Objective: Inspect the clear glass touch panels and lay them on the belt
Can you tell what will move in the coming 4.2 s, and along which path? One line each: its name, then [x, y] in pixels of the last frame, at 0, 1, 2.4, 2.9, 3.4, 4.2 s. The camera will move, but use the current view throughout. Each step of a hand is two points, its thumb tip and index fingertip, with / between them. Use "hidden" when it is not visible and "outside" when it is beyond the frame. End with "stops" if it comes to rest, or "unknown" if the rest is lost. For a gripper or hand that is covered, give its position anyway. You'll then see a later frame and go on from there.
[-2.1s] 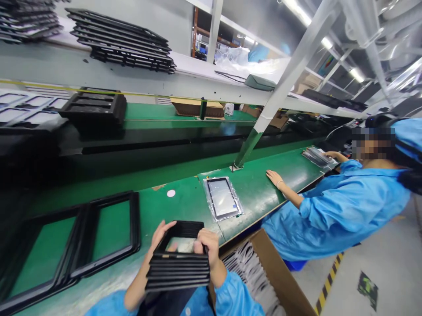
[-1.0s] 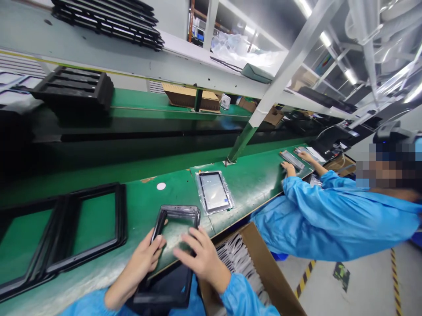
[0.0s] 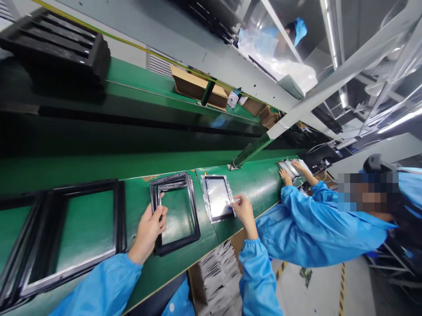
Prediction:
stack of black plastic frames: [175, 212] [175, 212] [177, 212] [177, 213] [176, 213] [195, 221]
clear glass touch panel: [218, 197] [219, 197] [244, 210] [226, 197] [225, 196] hidden
left hand: [168, 203]/[165, 194] [168, 203]/[166, 193] [170, 203]/[168, 193] [170, 203]/[169, 194] [168, 204]/[167, 195] [191, 220]/[185, 203]
right hand: [229, 204]/[232, 200] [229, 197]/[230, 199] [254, 218]/[254, 212] [241, 198]/[239, 199] [225, 234]/[218, 235] [208, 223]/[207, 212]

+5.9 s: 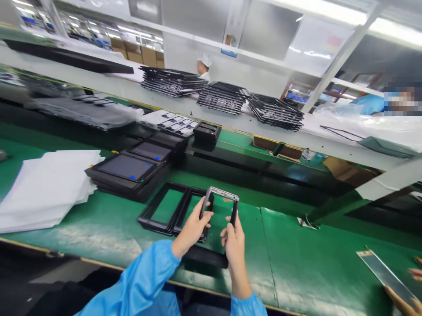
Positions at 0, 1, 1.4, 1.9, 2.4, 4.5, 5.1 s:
stack of black plastic frames: [215, 225] [160, 205] [159, 204] [186, 203] [192, 210] hidden [202, 210]
bunch of white foam sleeves: hidden hidden hidden hidden hidden outside [276, 247]
left hand: [209, 214]/[206, 198] [156, 196]/[161, 184] [156, 196]/[161, 184] [159, 190]/[162, 181] [163, 198]/[164, 187] [271, 304]/[292, 295] [279, 248]/[268, 231]
right hand: [227, 220]/[226, 214] [173, 206]/[184, 190] [171, 202]/[181, 189] [202, 204]/[209, 193] [207, 212]/[211, 197] outside [301, 310]/[307, 281]

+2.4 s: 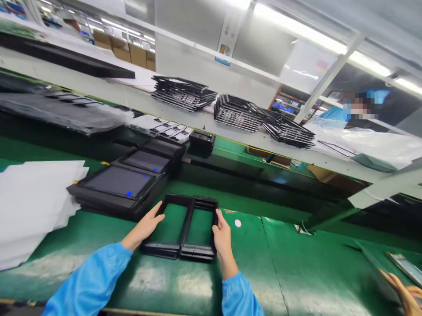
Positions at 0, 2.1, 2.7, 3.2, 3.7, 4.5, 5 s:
stack of black plastic frames: [200, 227] hidden [218, 230] stops
bunch of white foam sleeves: hidden outside [291, 263] [287, 269] [288, 264] [293, 265] [290, 269]
left hand: [164, 214]/[163, 201] outside/[303, 310] [297, 266]/[281, 246] [277, 260]/[262, 224] [275, 243]/[264, 235] [281, 239]/[271, 242] [275, 240]/[266, 233]
right hand: [213, 228]/[215, 210] outside outside/[320, 295] [325, 283]/[308, 257] [326, 265]/[314, 263] [329, 267]/[317, 265] [323, 278]/[309, 273]

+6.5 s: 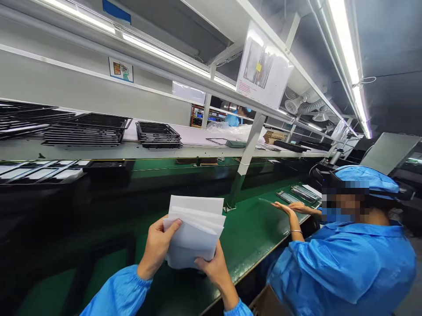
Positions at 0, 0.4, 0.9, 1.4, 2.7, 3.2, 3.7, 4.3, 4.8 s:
bunch of white foam sleeves: [194, 232] [194, 233] [165, 184] [162, 280] outside hidden hidden hidden hidden
stack of black plastic frames: hidden hidden [186, 257] [202, 253] hidden hidden [183, 260] [191, 257] [192, 259]
left hand: [183, 219]/[182, 218] [186, 218]/[185, 217] [138, 172]/[136, 171] [167, 227]/[163, 233] outside unknown
right hand: [194, 259]/[203, 235] [190, 266]/[199, 241] [192, 254]/[192, 247] [191, 256]/[191, 250] unknown

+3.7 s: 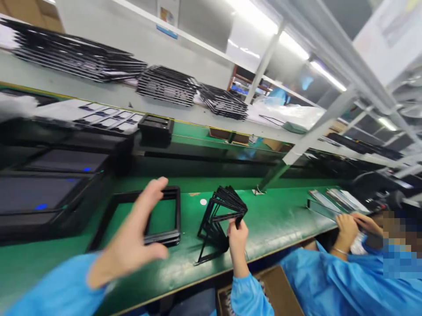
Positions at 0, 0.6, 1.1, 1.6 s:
stack of black plastic frames: [221, 223] [230, 223] [233, 227] [209, 231]
left hand: [171, 234]/[158, 180] [229, 214]/[225, 204] [232, 221]/[228, 203] [223, 208]/[220, 213]
right hand: [231, 215]/[228, 222] [236, 230]/[247, 213] [237, 234]/[244, 216] [205, 255]/[210, 241]

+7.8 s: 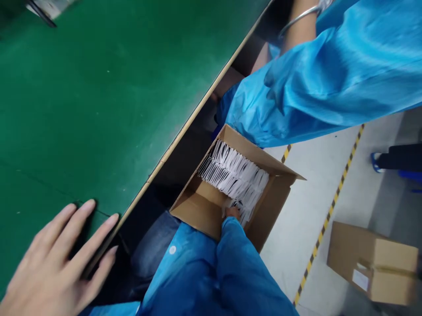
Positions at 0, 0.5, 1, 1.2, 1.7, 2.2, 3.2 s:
bunch of white foam sleeves: hidden [234, 206] [245, 218] [251, 198] hidden hidden hidden

